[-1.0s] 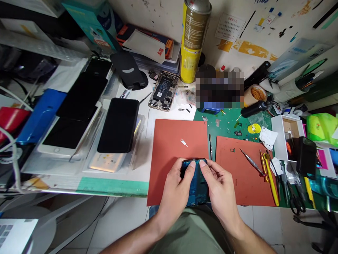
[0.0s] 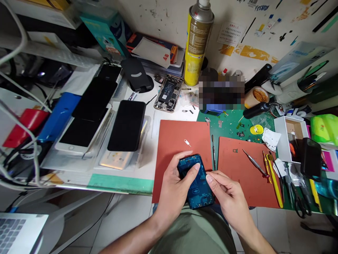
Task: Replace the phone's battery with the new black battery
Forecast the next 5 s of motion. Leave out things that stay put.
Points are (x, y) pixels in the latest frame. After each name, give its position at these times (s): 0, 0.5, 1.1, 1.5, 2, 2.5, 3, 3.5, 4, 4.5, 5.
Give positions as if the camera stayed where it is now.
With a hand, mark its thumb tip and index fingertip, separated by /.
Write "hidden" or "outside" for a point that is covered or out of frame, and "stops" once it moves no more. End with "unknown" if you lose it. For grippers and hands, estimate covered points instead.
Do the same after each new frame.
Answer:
phone with blue inner face: (195, 181) (194, 181) (195, 180) (194, 182) (195, 183) (195, 182) (196, 179) (197, 176) (198, 175) (194, 176) (202, 170)
left hand: (199, 163)/(191, 155) (204, 166)/(197, 157) (204, 166)/(198, 157) (203, 165)/(198, 156) (201, 164)/(198, 155) (201, 167)/(199, 157) (201, 169)/(200, 159) (202, 169)/(200, 157) (201, 170)/(202, 156) (200, 160)/(192, 150) (184, 156)/(182, 148)
right hand: (207, 176)/(198, 176) (206, 178)/(196, 179) (206, 178)/(196, 179) (208, 175)/(198, 179) (209, 176)/(205, 186) (209, 177)/(206, 184) (209, 173)/(206, 179) (208, 165)/(205, 168) (208, 160)/(206, 162) (215, 173)/(211, 166) (240, 175)/(222, 169)

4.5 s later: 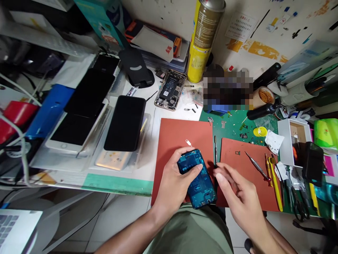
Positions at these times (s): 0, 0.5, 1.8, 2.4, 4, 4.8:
phone with blue inner face: (196, 179) (205, 174) (205, 178) (202, 178) (186, 179) hidden
left hand: (202, 163)/(194, 151) (188, 159)/(184, 150) (190, 158)/(189, 156) (184, 156)/(187, 152) unknown
right hand: (218, 177)/(214, 169) (245, 180)/(226, 173) (240, 188)/(225, 176) (239, 186)/(223, 177) (211, 182)/(205, 186) (288, 193)/(282, 196)

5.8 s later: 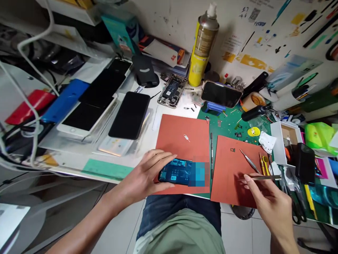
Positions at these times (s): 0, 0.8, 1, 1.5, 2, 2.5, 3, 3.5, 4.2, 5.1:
metal tweezers: (281, 190) (230, 169) (230, 168) (230, 168) (221, 153) (220, 156) (221, 159) (219, 158) (214, 151) (211, 149)
left hand: (172, 181)/(176, 157) (198, 193)/(198, 165) (199, 190)/(198, 165) (199, 192)/(199, 165) (196, 188)/(194, 166) (195, 185)/(192, 167) (196, 186)/(191, 166) (197, 187)/(194, 165) (188, 186)/(183, 163) (178, 181)/(171, 163)

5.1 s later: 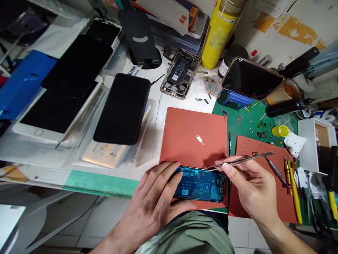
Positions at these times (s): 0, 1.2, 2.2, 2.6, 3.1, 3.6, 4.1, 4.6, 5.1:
metal tweezers: (240, 161) (239, 165) (219, 154) (218, 156) (223, 159) (223, 162) (222, 159) stops
left hand: (192, 196)/(184, 175) (192, 197)/(187, 175) (189, 199)/(180, 181) (190, 200)/(179, 180) (190, 198)/(178, 180) (192, 202)/(178, 179) (192, 202)/(181, 177) (192, 201)/(182, 178) (192, 199)/(185, 179)
right hand: (224, 165)/(223, 164) (224, 168)/(223, 167) (202, 159)/(201, 165) (202, 161)/(201, 164) (204, 166)/(202, 168) (204, 168)/(203, 170) (205, 165)/(204, 168) (205, 164)/(204, 167) (206, 163)/(205, 162)

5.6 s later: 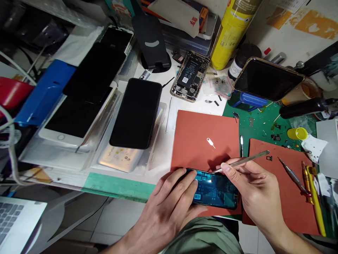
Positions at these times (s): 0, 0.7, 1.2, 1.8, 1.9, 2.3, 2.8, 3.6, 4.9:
metal tweezers: (241, 162) (241, 161) (241, 161) (243, 162) (243, 162) (244, 162) (246, 162) (250, 162) (259, 163)
left hand: (203, 202)/(198, 183) (203, 200)/(200, 183) (205, 202)/(203, 183) (208, 204)/(205, 185) (208, 203)/(206, 185) (208, 202)/(207, 185) (205, 199)/(208, 184) (210, 201)/(213, 185) (213, 198)/(220, 186)
right hand: (224, 165)/(224, 169) (224, 164)/(224, 171) (224, 165)/(224, 171) (227, 166)/(226, 170) (228, 166)/(227, 170) (228, 165)/(227, 170) (229, 165)/(229, 172) (234, 164)/(233, 170) (242, 164)/(242, 170)

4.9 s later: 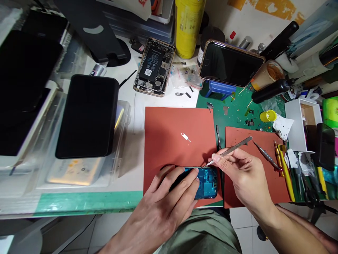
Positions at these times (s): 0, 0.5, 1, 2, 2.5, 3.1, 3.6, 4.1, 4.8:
metal tweezers: (229, 151) (231, 151) (233, 151) (248, 172) (258, 180) (255, 184) (258, 192) (261, 186) (294, 207)
left hand: (192, 193)/(197, 179) (196, 194)/(200, 179) (197, 192)/(203, 178) (198, 193)/(205, 179) (195, 196)/(205, 180) (203, 195)/(213, 178) (203, 196)/(212, 179) (204, 196)/(212, 176) (194, 189)/(198, 173)
right hand: (213, 155)/(215, 160) (216, 156)/(216, 159) (218, 156)/(218, 158) (229, 170)/(231, 170) (244, 177)/(245, 176) (237, 180)/(241, 179) (235, 185)/(242, 182) (246, 184)/(251, 178) (269, 197)/(268, 191)

